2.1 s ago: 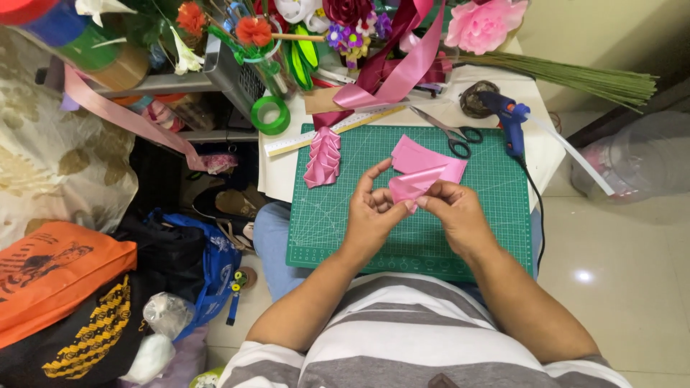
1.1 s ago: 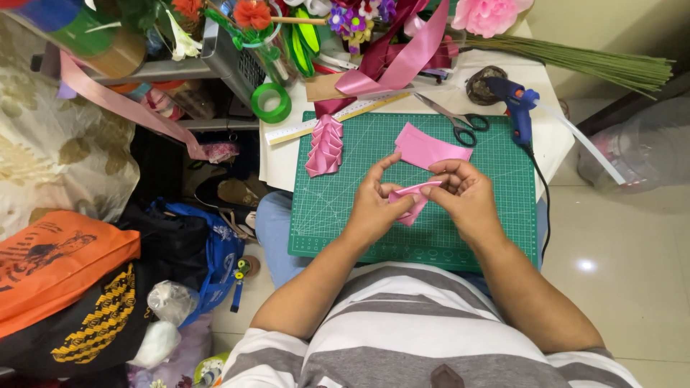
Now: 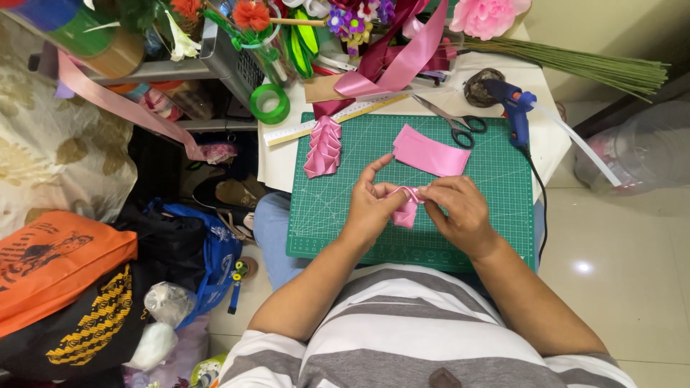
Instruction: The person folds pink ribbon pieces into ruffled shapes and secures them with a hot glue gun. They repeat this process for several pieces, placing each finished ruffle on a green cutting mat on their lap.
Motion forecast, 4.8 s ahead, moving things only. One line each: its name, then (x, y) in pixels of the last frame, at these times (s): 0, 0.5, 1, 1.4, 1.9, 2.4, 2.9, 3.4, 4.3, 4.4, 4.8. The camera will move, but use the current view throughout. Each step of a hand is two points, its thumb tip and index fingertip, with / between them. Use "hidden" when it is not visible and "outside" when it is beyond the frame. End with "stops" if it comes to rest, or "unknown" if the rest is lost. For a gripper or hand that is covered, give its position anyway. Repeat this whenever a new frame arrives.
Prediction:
pink satin ribbon piece: (406, 208) (411, 202) (409, 210) (409, 211) (411, 212) (410, 210) (404, 204) (404, 206) (334, 177) (324, 176) (321, 172)
left hand: (406, 195)/(391, 160) (413, 196)/(394, 155) (411, 196)/(395, 158) (411, 197)/(395, 160) (412, 196)/(397, 161) (411, 195)/(396, 164) (415, 204)/(395, 163) (410, 216)/(387, 151) (326, 188)/(294, 157) (318, 186)/(285, 156) (311, 183)/(276, 156)
right hand: (423, 193)/(418, 188) (419, 187)/(421, 176) (423, 192)/(420, 192) (424, 198)/(419, 198) (424, 197)/(417, 194) (427, 195)/(415, 194) (443, 193)/(414, 193) (419, 215)/(416, 182) (347, 188)/(346, 170) (340, 187)/(336, 179) (354, 183)/(349, 171)

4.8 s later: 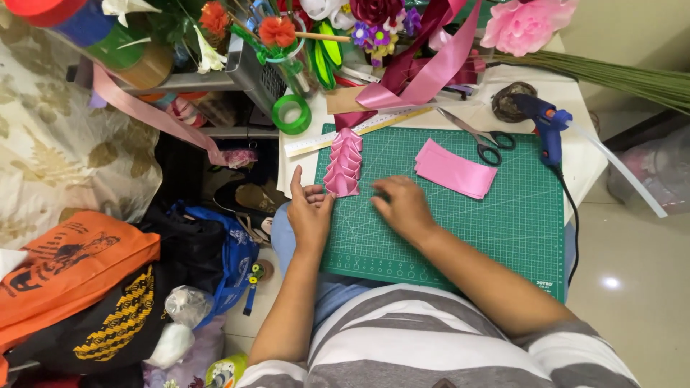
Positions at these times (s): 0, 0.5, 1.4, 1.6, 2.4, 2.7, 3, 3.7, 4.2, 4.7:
pink satin ribbon piece: (456, 170) (450, 166) (429, 197) (429, 222) (421, 206) (426, 209) (433, 219) (436, 222) stops
blue hot glue gun: (547, 122) (547, 122) (547, 122) (547, 122) (559, 119) (542, 186) (502, 224) stops
left hand: (332, 197)/(298, 169) (351, 198)/(306, 165) (390, 176)/(424, 194) (423, 217)/(428, 201) (418, 209)/(420, 195) (423, 214)/(416, 186) (428, 221)/(421, 183) (430, 221)/(429, 182) stops
right hand: (375, 198)/(371, 186) (437, 185)/(441, 178) (446, 201)/(439, 195) (437, 234)/(427, 232) (545, 132)/(557, 118) (521, 196)/(513, 195) (484, 235)/(487, 234) (485, 232)/(487, 243) (486, 230)/(490, 246) (487, 232)/(493, 248)

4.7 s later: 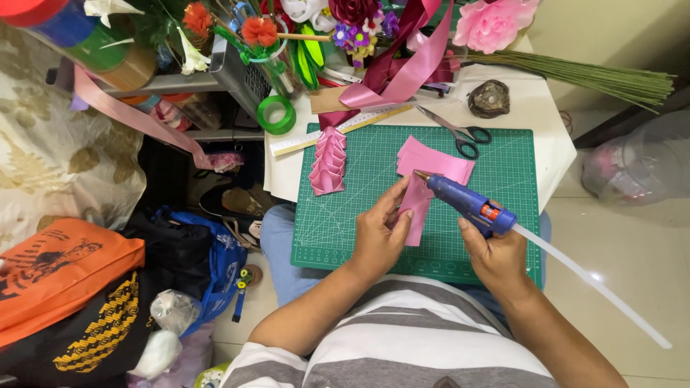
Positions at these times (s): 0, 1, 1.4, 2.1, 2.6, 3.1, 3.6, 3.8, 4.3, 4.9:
pink satin ribbon piece: (415, 207) (367, 172) (366, 173) (367, 172) (367, 173) (366, 173) (365, 174) (375, 181) (378, 183) (388, 181)
blue hot glue gun: (473, 206) (441, 232) (437, 233) (435, 232) (436, 232) (435, 231) (516, 159) (526, 119) (515, 113) (514, 114)
left hand: (408, 211)/(408, 174) (365, 185)/(369, 178) (364, 179)/(369, 174) (365, 182)/(369, 174) (365, 181)/(368, 172) (365, 180)/(368, 170) (362, 179)/(362, 166) (372, 188)/(368, 174) (373, 188)/(372, 172) (384, 190)/(386, 176)
right hand: (462, 218)/(469, 233) (437, 244)/(443, 246) (433, 242)/(442, 248) (435, 243)/(444, 250) (433, 241)/(442, 247) (433, 243)/(442, 248) (504, 173)/(507, 184) (513, 130)/(524, 125) (496, 136)/(521, 120) (411, 218)/(412, 209)

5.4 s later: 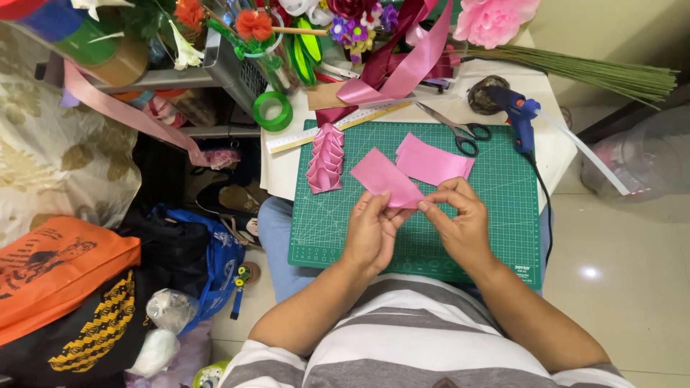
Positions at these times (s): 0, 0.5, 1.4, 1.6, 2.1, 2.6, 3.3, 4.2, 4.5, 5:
pink satin ribbon piece: (387, 180) (387, 182) (384, 188) (384, 190) (382, 186) (381, 184) (386, 183) (423, 202) (416, 204) (408, 213)
left hand: (388, 194)/(391, 188) (395, 191)/(397, 184) (411, 196)/(399, 188) (410, 197)/(397, 188) (407, 198)/(392, 189) (407, 197)/(390, 185) (408, 201)/(383, 176) (412, 204)/(416, 187) (408, 203)/(413, 188) (404, 208)/(412, 194)
right hand: (422, 204)/(424, 203) (422, 196)/(427, 205) (418, 202)/(428, 195) (418, 204)/(423, 196) (407, 213)/(412, 209) (409, 213)/(408, 210) (401, 217)/(405, 213) (437, 194)/(444, 176) (436, 191)/(438, 178) (435, 202)/(427, 192)

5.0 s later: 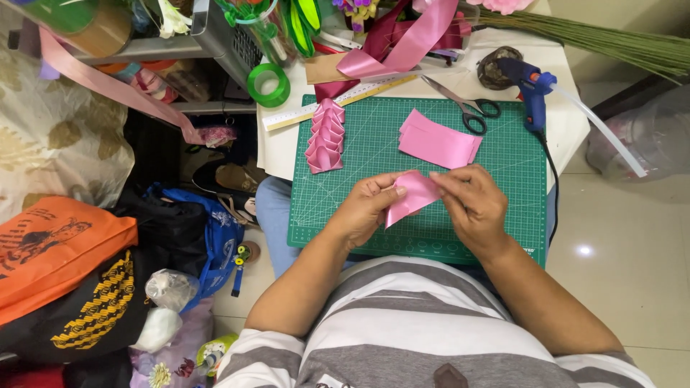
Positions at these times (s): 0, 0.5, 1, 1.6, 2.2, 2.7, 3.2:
pink satin ribbon piece: (411, 194) (402, 201) (403, 203) (403, 200) (413, 187) (412, 190) (417, 178)
left hand: (407, 189)/(416, 174) (405, 191)/(415, 174) (406, 193)/(417, 176) (413, 195)/(412, 169) (409, 183)/(396, 158) stops
right hand: (440, 183)/(432, 172) (433, 204)/(419, 200) (434, 205)/(418, 206) (428, 203)/(417, 205) (412, 194)/(413, 195) (408, 194)/(414, 194) (425, 181)/(428, 174)

